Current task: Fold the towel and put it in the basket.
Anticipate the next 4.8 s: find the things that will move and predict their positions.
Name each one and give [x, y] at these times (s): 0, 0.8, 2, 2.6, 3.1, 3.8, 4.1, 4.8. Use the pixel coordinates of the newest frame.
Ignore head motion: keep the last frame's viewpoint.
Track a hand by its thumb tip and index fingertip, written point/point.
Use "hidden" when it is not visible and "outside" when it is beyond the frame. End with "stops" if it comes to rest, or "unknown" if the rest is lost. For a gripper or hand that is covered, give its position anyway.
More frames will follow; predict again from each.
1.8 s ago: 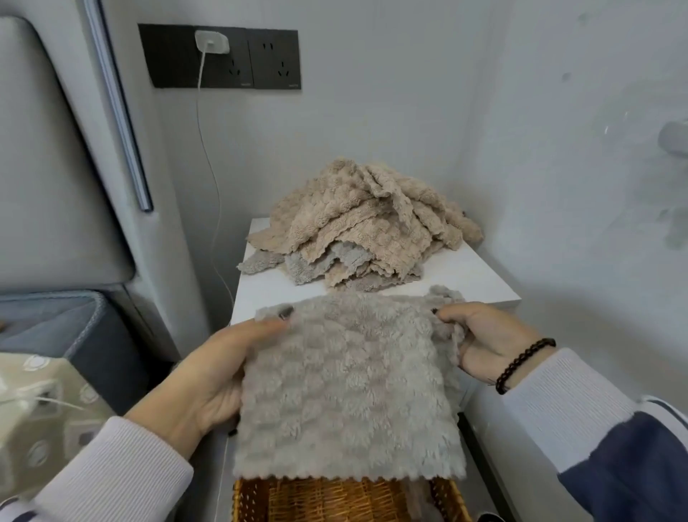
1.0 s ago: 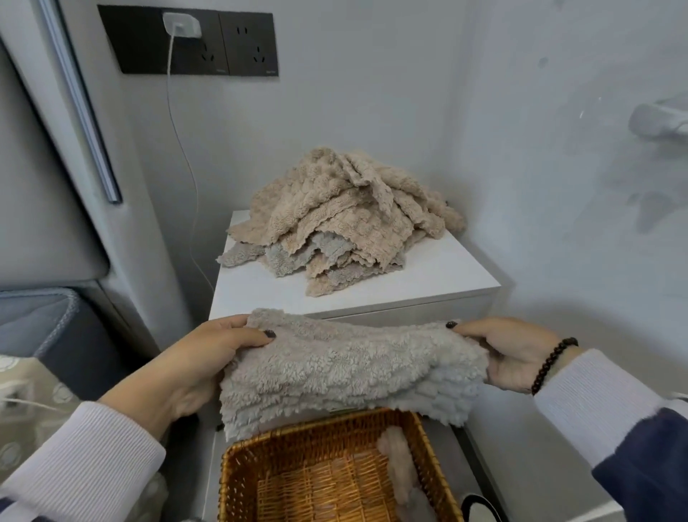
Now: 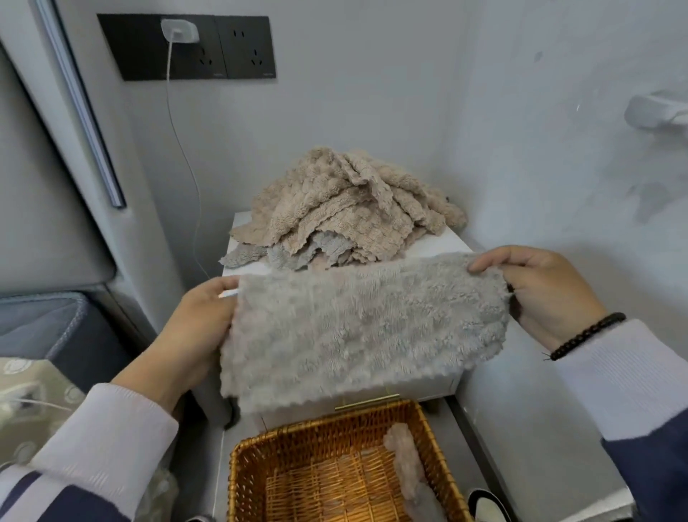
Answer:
grey textured towel: [363, 329] [323, 317] [319, 300] [318, 307] [322, 307] [340, 294] [363, 268] [373, 313]
left hand: [257, 297]/[268, 290] [245, 282]/[257, 292] [226, 274]/[237, 280] [225, 300]/[239, 292] [228, 301]/[232, 287] [255, 285]/[243, 244] [222, 248]/[213, 196] [272, 308]/[289, 292]
right hand: [481, 278]/[468, 281] [400, 266]/[415, 276] [402, 265]/[410, 258] [399, 271]/[403, 268] [401, 276]/[404, 269] [431, 263]/[433, 250] [486, 229]/[505, 201] [469, 288]/[457, 284]

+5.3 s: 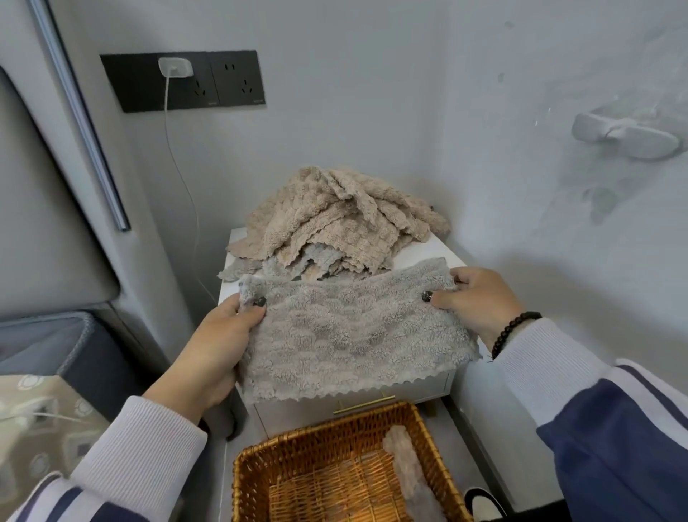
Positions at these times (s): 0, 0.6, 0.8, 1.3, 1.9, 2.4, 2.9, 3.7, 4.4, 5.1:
grey textured towel: [353, 334] [319, 328] [324, 340] [319, 356] [327, 346] [327, 331] [348, 388] [328, 347] [347, 327] [382, 345]
left hand: [266, 304]/[279, 294] [226, 297]/[242, 290] [251, 298]/[264, 292] [311, 306]/[329, 308] [309, 293]/[331, 300] [291, 293]/[305, 292] [335, 361]/[326, 338] [292, 335]/[308, 328] [303, 344]/[324, 303] [314, 331]/[341, 325]
right hand: [419, 297]/[426, 283] [395, 312]/[391, 299] [378, 310]/[396, 289] [325, 336]/[325, 297] [329, 323]/[332, 297] [339, 316]/[346, 311] [343, 365]/[347, 338] [362, 315]/[358, 332] [382, 334]/[363, 316] [454, 333]/[416, 328]

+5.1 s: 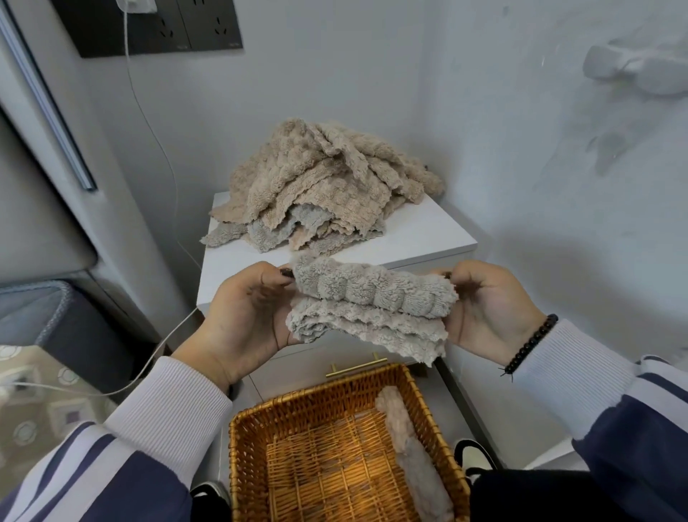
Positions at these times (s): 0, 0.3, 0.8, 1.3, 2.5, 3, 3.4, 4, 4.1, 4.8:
grey textured towel: [370, 303] [394, 353] [394, 413] [384, 451] [398, 455] [396, 461] [400, 463] [396, 462] [394, 461] [406, 498]
left hand: [297, 290]/[326, 284] [360, 323]/[363, 321] [370, 398]/[383, 351] [365, 431]/[385, 409] [390, 465]/[383, 451] [356, 438]/[361, 421] [351, 499]/[364, 436] [353, 458]/[356, 436] [350, 453]/[352, 437] [347, 417]/[347, 407]
right hand: [446, 289]/[407, 287] [418, 340]/[426, 338] [411, 445]/[404, 418] [393, 471]/[392, 452] [397, 485]/[398, 476] outside/[385, 504] outside/[383, 499] outside/[388, 513] [403, 521]/[387, 504] [444, 451]/[443, 445]

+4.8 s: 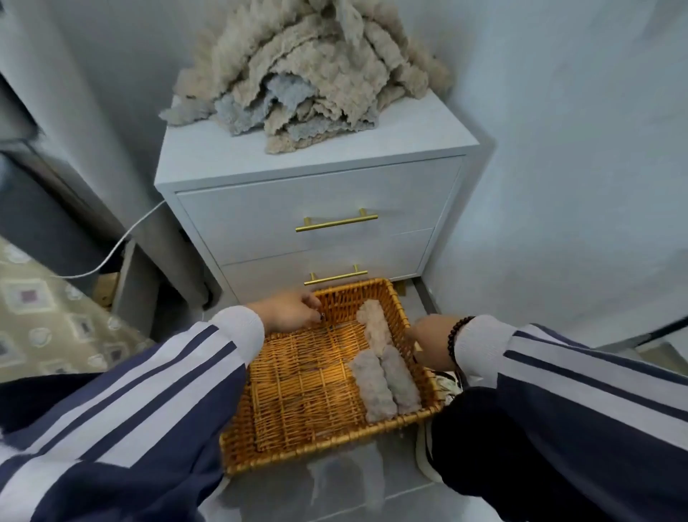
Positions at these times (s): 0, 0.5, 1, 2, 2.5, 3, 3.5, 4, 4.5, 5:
beige textured towel: [269, 34] [269, 34] [269, 34] [311, 61] [332, 148] [334, 204] [314, 198] [293, 156] [283, 163] [301, 158]
left hand: [320, 317]/[322, 310] [333, 211]/[343, 198] [225, 84]/[244, 68] [252, 61]/[245, 40] [295, 137]/[301, 116] [307, 162]/[287, 163] [223, 162]/[216, 161] [216, 113]/[203, 107] [157, 47]/[193, 78] [221, 124]/[237, 138]
right hand: [413, 350]/[413, 347] [387, 253]/[385, 242] [302, 124]/[299, 85] outside [339, 38]/[364, 12] [390, 66]/[390, 30] [369, 106]/[379, 101] [349, 43]/[359, 77] [358, 49]/[332, 47] [364, 101]/[344, 94]

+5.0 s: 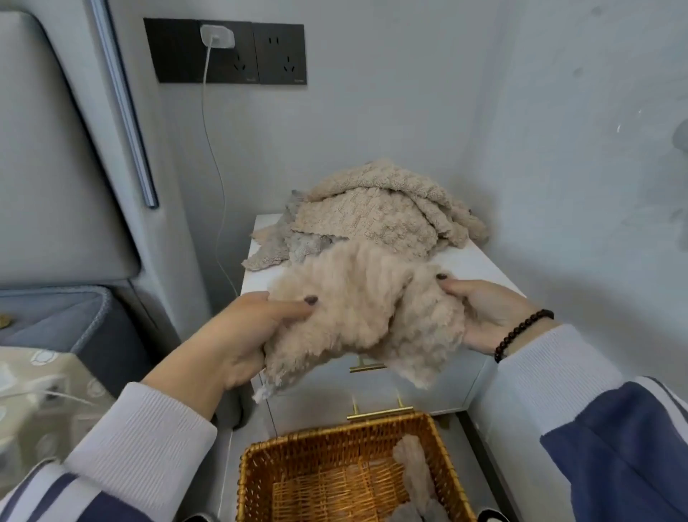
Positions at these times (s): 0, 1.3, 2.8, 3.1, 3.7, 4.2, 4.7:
beige textured towel: [363, 310] [350, 330] [336, 299] [341, 300] [339, 311] [346, 313] [340, 313]
left hand: [312, 302]/[320, 307] [282, 309]/[284, 302] [274, 266]/[284, 266] [262, 286]/[266, 288] [270, 306]/[261, 305] [271, 302]/[256, 263] [271, 314]/[257, 301]
right hand: [429, 278]/[415, 279] [440, 274]/[435, 281] [388, 249]/[393, 255] [401, 260]/[414, 275] [407, 291]/[427, 297] [422, 290]/[426, 279] [415, 296]/[425, 265]

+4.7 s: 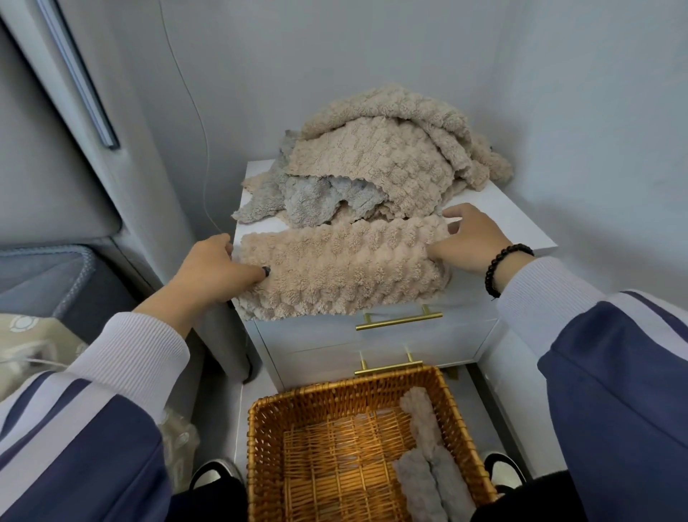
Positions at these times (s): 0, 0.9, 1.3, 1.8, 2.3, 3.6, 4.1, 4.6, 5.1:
beige textured towel: [344, 268] [357, 249] [414, 294] [402, 297] [387, 307] [363, 303] [392, 385] [399, 321] [403, 328]
left hand: [266, 271]/[249, 257] [263, 259]/[274, 236] [276, 265]/[300, 261] [305, 277]/[320, 270] [347, 283]/[368, 264] [327, 270]/[338, 258] [387, 354]/[374, 328] [352, 290]/[365, 274] [374, 325]/[375, 281]
right hand: [428, 247]/[440, 211] [440, 229]/[456, 229] [533, 223]/[524, 224] [520, 246]/[544, 271] [431, 247]/[452, 269] [379, 276]/[380, 278] [382, 360]/[389, 318] [460, 287]/[437, 276] [439, 316]/[407, 299]

